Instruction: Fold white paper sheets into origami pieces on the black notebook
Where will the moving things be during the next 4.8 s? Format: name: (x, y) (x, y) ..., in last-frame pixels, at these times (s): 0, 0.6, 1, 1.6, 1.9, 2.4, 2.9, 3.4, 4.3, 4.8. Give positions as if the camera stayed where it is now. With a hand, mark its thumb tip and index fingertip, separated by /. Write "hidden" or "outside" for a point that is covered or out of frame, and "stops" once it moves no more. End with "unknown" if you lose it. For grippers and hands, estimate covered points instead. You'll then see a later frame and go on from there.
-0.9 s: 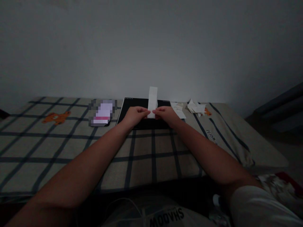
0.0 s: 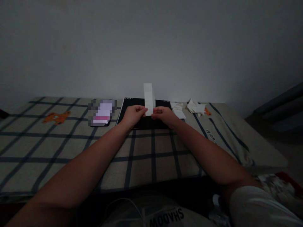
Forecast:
white folded paper sheet: (149, 100) (152, 103) (152, 108) (151, 113) (150, 115) (150, 119) stops
right hand: (151, 117)/(151, 113) (151, 113)/(154, 113) (152, 109)/(154, 112) (152, 109)/(154, 112) (151, 111)/(153, 113) (152, 110)/(154, 112) (155, 105)/(155, 111) (155, 104)/(156, 112) (154, 105)/(154, 112) (154, 106)/(154, 114)

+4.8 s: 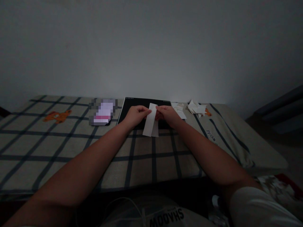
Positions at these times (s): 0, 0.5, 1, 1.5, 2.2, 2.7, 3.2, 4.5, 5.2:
white folded paper sheet: (151, 120) (150, 117) (152, 112) (157, 112) (151, 105) (148, 102) (148, 103) (151, 100) (144, 100)
left hand: (152, 111)/(150, 113) (150, 109)/(148, 112) (151, 109)/(149, 107) (154, 112)/(152, 109) (148, 109)/(148, 104) (152, 114)/(154, 105) (152, 109)/(154, 104) (153, 110)/(146, 96) (152, 111)/(151, 103)
right hand: (155, 106)/(155, 114) (151, 114)/(153, 114) (154, 110)/(155, 111) (154, 107)/(152, 108) (157, 105)/(156, 106) (152, 112)/(148, 109) (153, 110)/(151, 109) (152, 114)/(147, 110) (152, 113)/(147, 109)

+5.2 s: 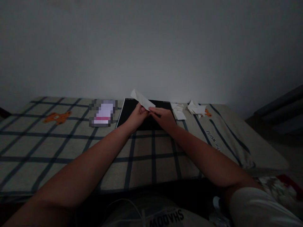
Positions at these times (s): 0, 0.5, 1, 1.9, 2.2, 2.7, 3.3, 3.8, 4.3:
white folded paper sheet: (143, 101) (145, 102) (150, 106) (152, 114) (151, 115) (152, 117) (153, 117) (151, 118) (149, 119)
left hand: (152, 112)/(151, 104) (151, 109)/(152, 105) (152, 110)/(153, 109) (154, 113)/(155, 111) (154, 111)/(155, 111) (154, 113)/(156, 112) (152, 109)/(151, 105) (155, 111)/(153, 110) (154, 111)/(151, 112)
right hand: (151, 114)/(147, 110) (153, 110)/(150, 109) (153, 109)/(153, 110) (154, 109)/(151, 109) (154, 108)/(153, 108) (155, 107)/(156, 107) (156, 105)/(158, 108) (155, 107)/(157, 108) (154, 106)/(155, 108)

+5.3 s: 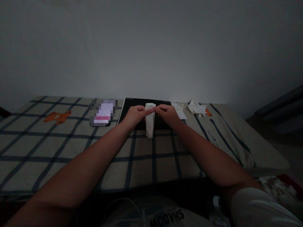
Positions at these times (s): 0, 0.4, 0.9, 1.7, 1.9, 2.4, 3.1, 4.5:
left hand: (155, 110)/(147, 115) (153, 107)/(150, 114) (149, 104)/(147, 110) (148, 105)/(147, 108) (147, 105)/(147, 107) (146, 104)/(145, 107) (151, 107)/(149, 110) (150, 107)/(148, 109)

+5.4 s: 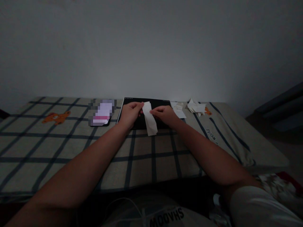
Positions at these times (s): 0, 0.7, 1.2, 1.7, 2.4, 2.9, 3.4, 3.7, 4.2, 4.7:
white folded paper sheet: (150, 119) (149, 115) (150, 113) (150, 113) (150, 110) (151, 108) (151, 105) (151, 105) (151, 103) (150, 101)
left hand: (144, 103)/(144, 108) (147, 104)/(145, 109) (150, 107)/(147, 111) (149, 107)/(148, 110) (149, 108)/(147, 110) stops

